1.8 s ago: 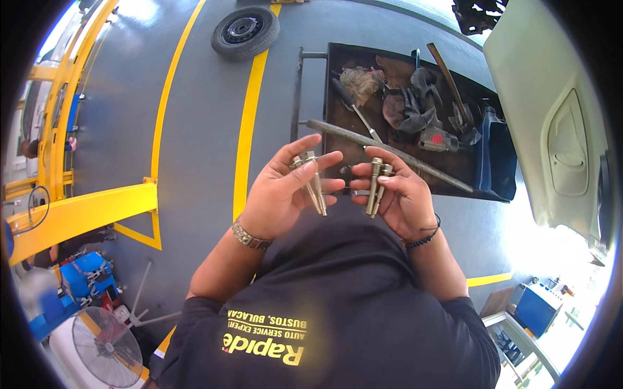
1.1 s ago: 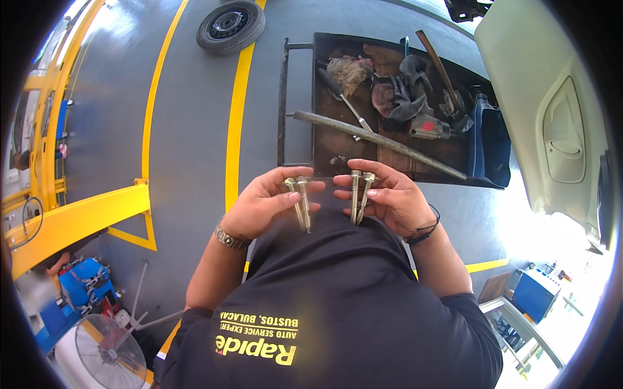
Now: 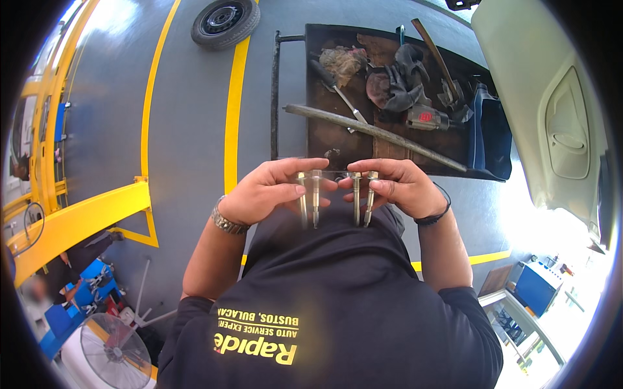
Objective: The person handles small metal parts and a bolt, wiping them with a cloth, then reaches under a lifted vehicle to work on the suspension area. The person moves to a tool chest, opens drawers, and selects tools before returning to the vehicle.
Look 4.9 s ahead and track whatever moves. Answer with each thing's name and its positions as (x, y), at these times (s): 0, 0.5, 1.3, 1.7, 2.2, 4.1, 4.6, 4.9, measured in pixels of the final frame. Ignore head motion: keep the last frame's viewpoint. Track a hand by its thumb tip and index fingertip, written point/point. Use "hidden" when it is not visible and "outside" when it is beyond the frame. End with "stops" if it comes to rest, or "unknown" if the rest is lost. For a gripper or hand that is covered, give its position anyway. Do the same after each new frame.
pair of metal caliper slide pins: (363, 197) (367, 181) (455, 102) hidden hidden hidden hidden hidden
brass-colored slide pin with grooved tip: (315, 198) (317, 181) (278, 170) (211, 169) (150, 161) outside outside outside
plain brass-colored slide pin: (303, 199) (303, 183) (271, 176) (196, 176) (147, 172) outside outside outside
left hand: (299, 188)/(325, 160) (301, 169)/(322, 145) (266, 161)/(267, 144) (203, 173)/(205, 152) (155, 169)/(156, 164) outside outside outside
right hand: (372, 181)/(350, 167) (377, 161)/(357, 149) (456, 103)/(459, 96) (260, 143)/(255, 129) (156, 152)/(162, 147) outside/(509, 6) outside/(497, 2) outside

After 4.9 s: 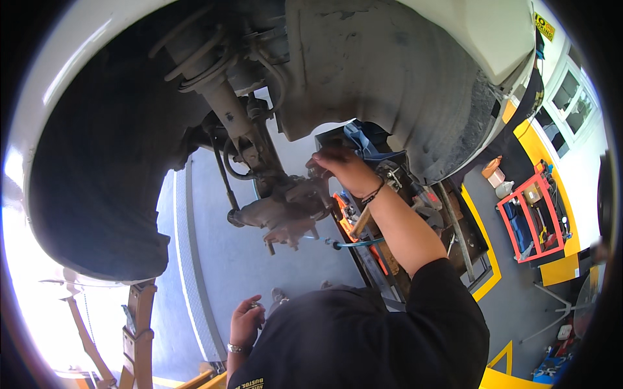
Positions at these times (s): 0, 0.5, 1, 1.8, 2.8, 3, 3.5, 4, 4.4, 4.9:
brass-colored slide pin with grooved tip: (316, 169) hidden hidden hidden hidden hidden (300, 134) (263, 208) (276, 226) (234, 251)
plain brass-colored slide pin: (255, 306) (249, 306) (252, 304) (267, 294) (266, 292) (265, 292) (264, 286) (259, 244) (268, 211) (349, 155)
left hand: (258, 308)/(260, 297) (252, 307)/(254, 297) (255, 305)/(257, 295) (271, 299)/(270, 286) (264, 291)/(271, 293) (263, 293)/(270, 292) (265, 286)/(267, 281) (243, 243)/(261, 229) (263, 223)/(279, 212) (219, 257)/(225, 233)
right hand: (314, 159)/(309, 162) (300, 154)/(302, 162) (305, 164)/(306, 168) (309, 169)/(309, 168) (311, 166)/(309, 167) (310, 165)/(309, 167) (297, 117)/(303, 114) (255, 209)/(251, 189) (281, 224)/(267, 198) (355, 136)/(357, 130)

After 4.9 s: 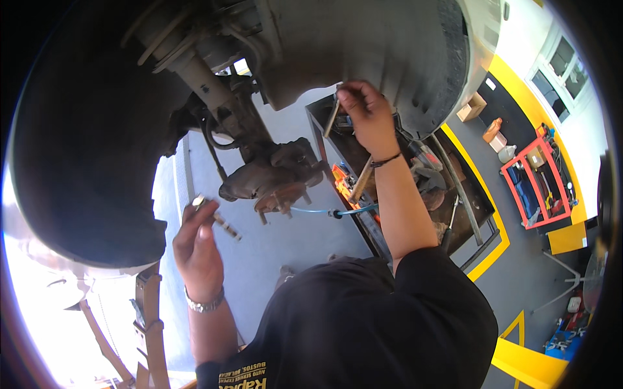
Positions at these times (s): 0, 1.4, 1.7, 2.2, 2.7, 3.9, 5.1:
brass-colored slide pin with grooved tip: (219, 221) (243, 267) (247, 268) (251, 265) (259, 261) (253, 260) (249, 258)
plain brass-colored slide pin: (333, 114) (321, 144) (318, 148) hidden hidden hidden (312, 142)
left hand: (203, 227)/(209, 204) (233, 262)/(241, 257) (236, 263)/(245, 257) (240, 259)/(248, 255) (263, 263)/(263, 248) (254, 260)/(251, 246) (246, 257)/(236, 253)
right hand: (337, 94)/(339, 88) (314, 150)/(315, 151) (315, 151)/(316, 154) (315, 154)/(315, 153) (318, 150)/(318, 150) (320, 149)/(319, 149) (306, 146)/(310, 145)

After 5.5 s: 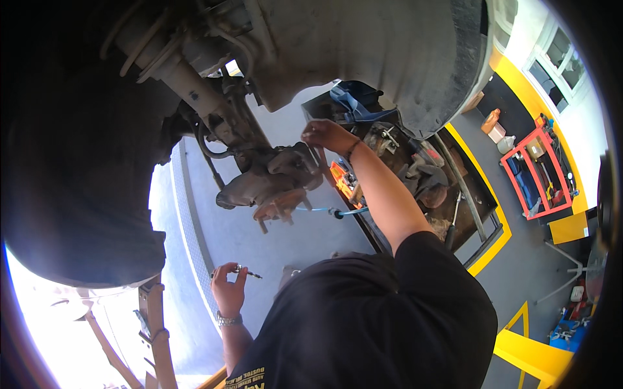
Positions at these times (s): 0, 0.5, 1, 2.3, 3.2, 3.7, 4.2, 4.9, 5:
brass-colored slide pin with grooved tip: (248, 272) (257, 265) hidden (368, 194) (416, 183) (436, 196) (454, 220) (481, 297) (479, 306)
plain brass-colored slide pin: (311, 144) (381, 180) (427, 251) (380, 205) (420, 205) hidden hidden hidden hidden
dirty beige and green rag: hidden (433, 232) (433, 232) (432, 229) (442, 235) (430, 230) (443, 257) (449, 305) (445, 310)
left hand: (244, 269)/(236, 266) (257, 265)/(252, 261) (351, 253)/(345, 251) (374, 216)/(371, 208) (414, 209)/(415, 200) (428, 213)/(427, 208) (446, 224)/(445, 216) (480, 290)/(483, 287) (474, 300)/(477, 297)
right hand: (303, 139)/(307, 141) (379, 189)/(384, 184) (420, 259)/(424, 258) (418, 242)/(422, 238) (459, 226)/(456, 228) (427, 228)/(431, 215) (444, 233)/(442, 227) (470, 297)/(471, 284) (471, 304)/(471, 289)

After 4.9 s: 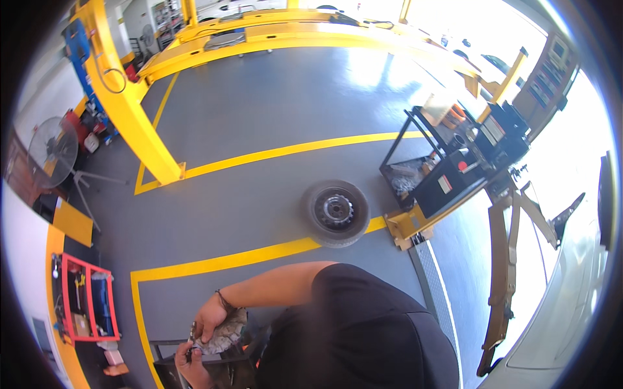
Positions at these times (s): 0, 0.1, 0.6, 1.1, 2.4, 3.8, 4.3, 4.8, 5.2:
brass-colored slide pin with grooved tip: (192, 336) (195, 330) (176, 363) outside outside outside outside outside outside
dirty beige and green rag: (225, 333) (230, 331) (203, 362) (191, 380) (218, 379) outside outside outside outside
left hand: (194, 348)/(189, 345) (202, 344)/(196, 339) (183, 370)/(182, 370) outside outside outside outside outside outside
right hand: (204, 342)/(200, 343) (204, 338)/(200, 339) (196, 369)/(190, 364) (192, 385)/(188, 388) outside outside outside outside outside

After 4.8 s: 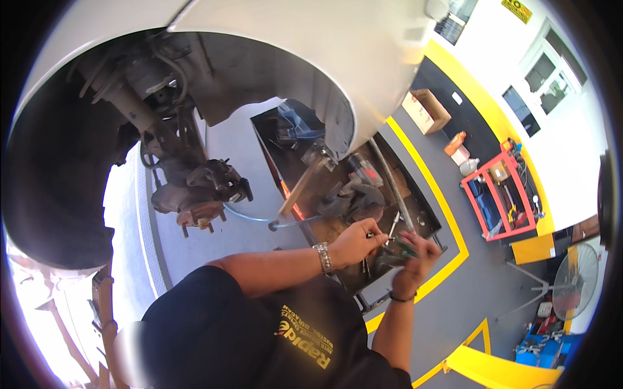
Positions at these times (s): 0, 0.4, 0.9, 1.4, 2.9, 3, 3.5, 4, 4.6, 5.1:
brass-colored slide pin with grooved tip: (382, 237) (371, 236) (389, 242) (388, 245) (350, 263) (350, 266) (354, 270) (347, 263) (350, 268) (351, 269)
plain brass-colored slide pin: hidden hidden hidden (384, 256) hidden (360, 253) (363, 257) (356, 248) (361, 254) (358, 259)
dirty beige and green rag: (399, 250) (383, 246) (374, 273) (385, 289) (372, 272) (376, 271) (376, 292) (374, 278) (396, 280) (403, 274)
left hand: (387, 237)/(379, 240) (379, 230)/(373, 233) (383, 241)/(382, 239) (378, 247)/(379, 242) (364, 244)/(373, 237) (373, 243)/(374, 239) (397, 239)/(380, 243) (385, 232)/(375, 234) (384, 244)/(374, 247) (381, 250)/(366, 246)
right hand: (409, 254)/(417, 234) (380, 255)/(388, 244) (375, 257)/(381, 246) (392, 263)/(385, 258) (374, 259)/(379, 258) (374, 258)/(383, 253) (386, 259)/(390, 264) (378, 250)/(380, 252) (371, 247)/(381, 246) (370, 261)/(379, 260)

